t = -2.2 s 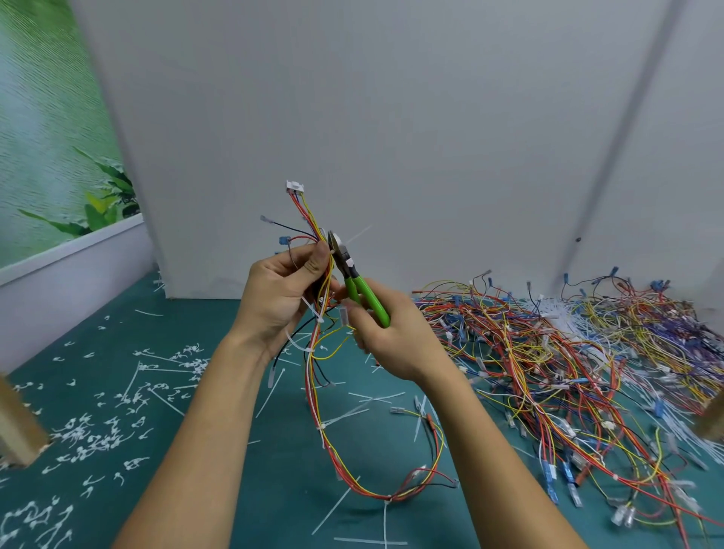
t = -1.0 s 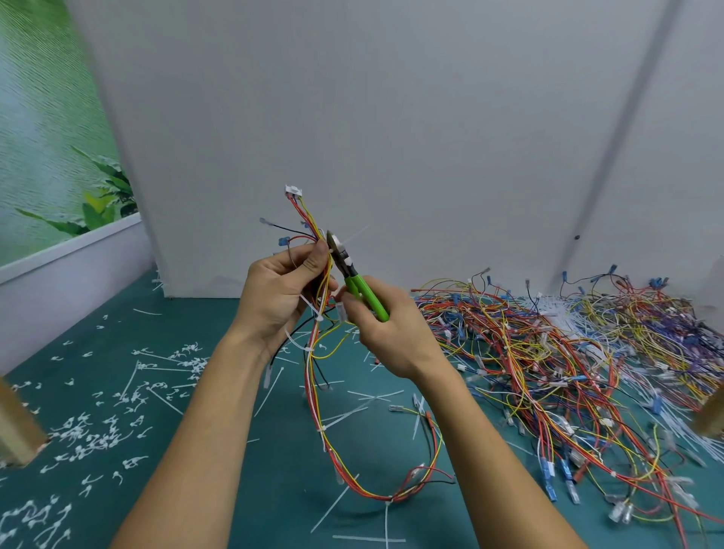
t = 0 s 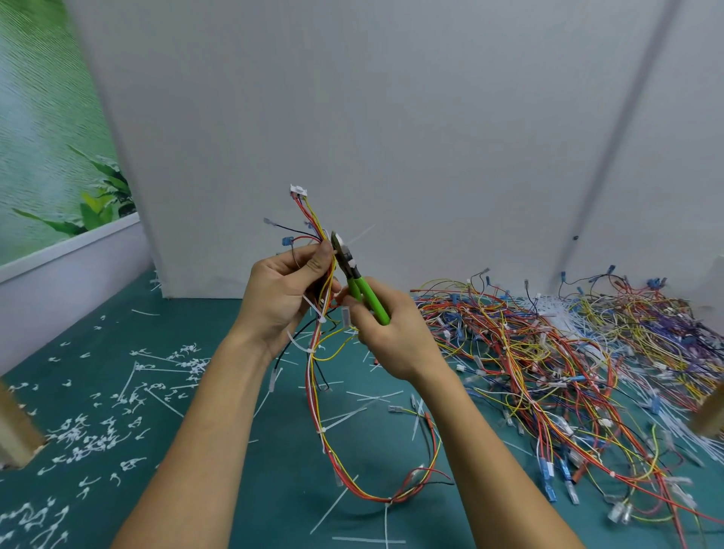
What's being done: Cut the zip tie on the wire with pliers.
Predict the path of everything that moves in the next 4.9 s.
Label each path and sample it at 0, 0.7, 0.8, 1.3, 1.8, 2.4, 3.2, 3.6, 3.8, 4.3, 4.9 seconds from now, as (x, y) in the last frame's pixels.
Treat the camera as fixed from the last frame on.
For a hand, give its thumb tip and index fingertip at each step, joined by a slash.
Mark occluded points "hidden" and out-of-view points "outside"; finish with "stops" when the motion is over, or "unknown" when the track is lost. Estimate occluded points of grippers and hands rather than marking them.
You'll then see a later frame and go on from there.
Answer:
green-handled cutting pliers: (355, 278) (355, 278) (353, 278) (353, 277) (354, 279) (449, 233) (398, 236) (398, 238) (378, 247) (432, 231) (446, 235)
multicolored wire harness with zip ties: (311, 351) (311, 351) (310, 350) (311, 347) (312, 346) (305, 340) (298, 347) (293, 344) (291, 341) (353, 349) (375, 340)
left hand: (329, 248)/(339, 256) (330, 245)/(340, 255) (331, 246)/(339, 251) (326, 240)/(336, 242) (321, 237)/(330, 231) (307, 232)/(317, 235) (314, 249)/(308, 269) (298, 257)/(304, 259) (285, 254)/(291, 252) (337, 247)/(359, 264) (367, 260)/(372, 291)
right hand: (350, 299)/(340, 305) (348, 303)/(336, 299) (344, 306)/(333, 299) (348, 300)/(338, 300) (351, 294)/(336, 296) (407, 258)/(420, 258) (360, 280)/(361, 260) (362, 283)/(358, 262) (345, 303)/(348, 274) (381, 272)/(388, 254) (393, 262)/(401, 248)

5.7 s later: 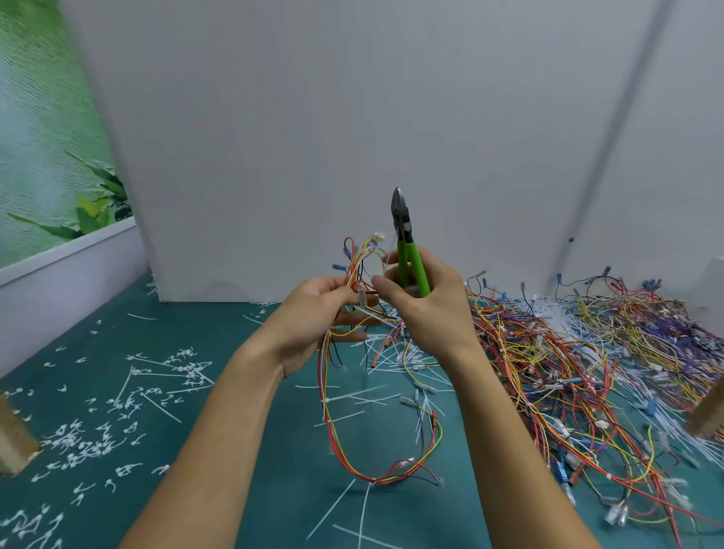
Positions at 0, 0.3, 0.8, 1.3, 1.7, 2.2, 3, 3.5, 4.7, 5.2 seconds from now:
green-handled cutting pliers: (406, 243) (420, 242) (429, 236) (425, 236) (433, 234) (445, 236) (456, 236) (466, 239) (402, 287) (392, 285)
multicolored wire harness with zip ties: (325, 349) (331, 349) (331, 349) (337, 351) (337, 351) (337, 355) (339, 358) (340, 359) (308, 260) (304, 259)
left hand: (361, 292)/(374, 292) (369, 289)/(367, 282) (369, 286)/(373, 276) (374, 289)/(377, 280) (377, 289)/(377, 280) (380, 289)/(375, 281) (384, 288)/(378, 279) (386, 288)/(374, 275) (334, 263)/(314, 250) (335, 260)/(313, 247)
right hand: (375, 278)/(385, 266) (375, 274)/(386, 265) (383, 272)/(392, 265) (383, 273)/(389, 263) (383, 270)/(393, 257) (400, 263)/(409, 259) (405, 262)/(413, 253) (414, 259)/(423, 254) (404, 305)/(400, 287) (397, 305)/(390, 282)

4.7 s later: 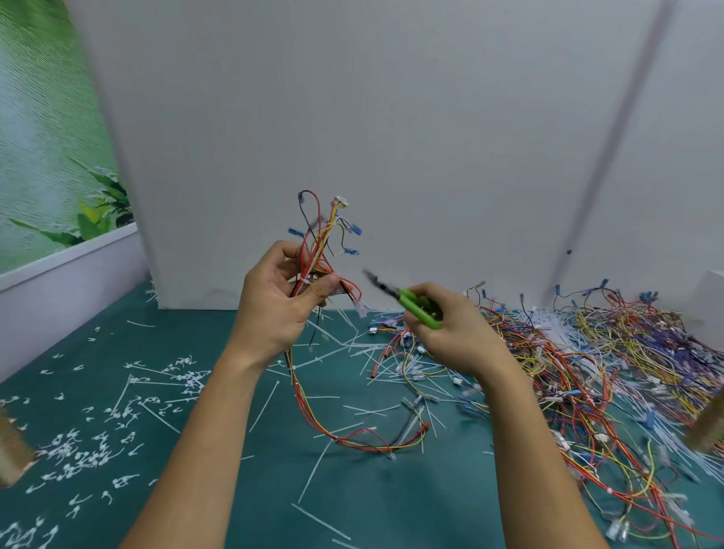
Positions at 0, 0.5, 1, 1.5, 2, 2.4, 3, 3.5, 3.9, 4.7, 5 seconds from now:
green-handled cutting pliers: (404, 298) (394, 296) (389, 298) (391, 301) (391, 306) (388, 304) (382, 299) (375, 302) (371, 303) stops
multicolored wire harness with zip ties: (312, 272) (308, 270) (312, 275) (317, 277) (317, 282) (323, 280) (326, 297) (332, 286) stops
left hand: (338, 275)/(318, 262) (339, 272)/(317, 259) (345, 276)/(323, 263) (348, 283)/(330, 269) (350, 287)/(330, 271) (353, 293)/(333, 274) (335, 260)/(307, 253) (332, 279)/(334, 274) (325, 270)/(321, 271) stops
right hand: (405, 316)/(402, 298) (398, 316)/(391, 293) (393, 317)/(387, 300) (384, 311)/(382, 317) (384, 316)/(382, 322) (386, 322)/(380, 321) (361, 311)/(365, 330) (361, 316)/(367, 333) (362, 323)/(368, 336) (348, 321)/(361, 333) (349, 319)/(363, 337)

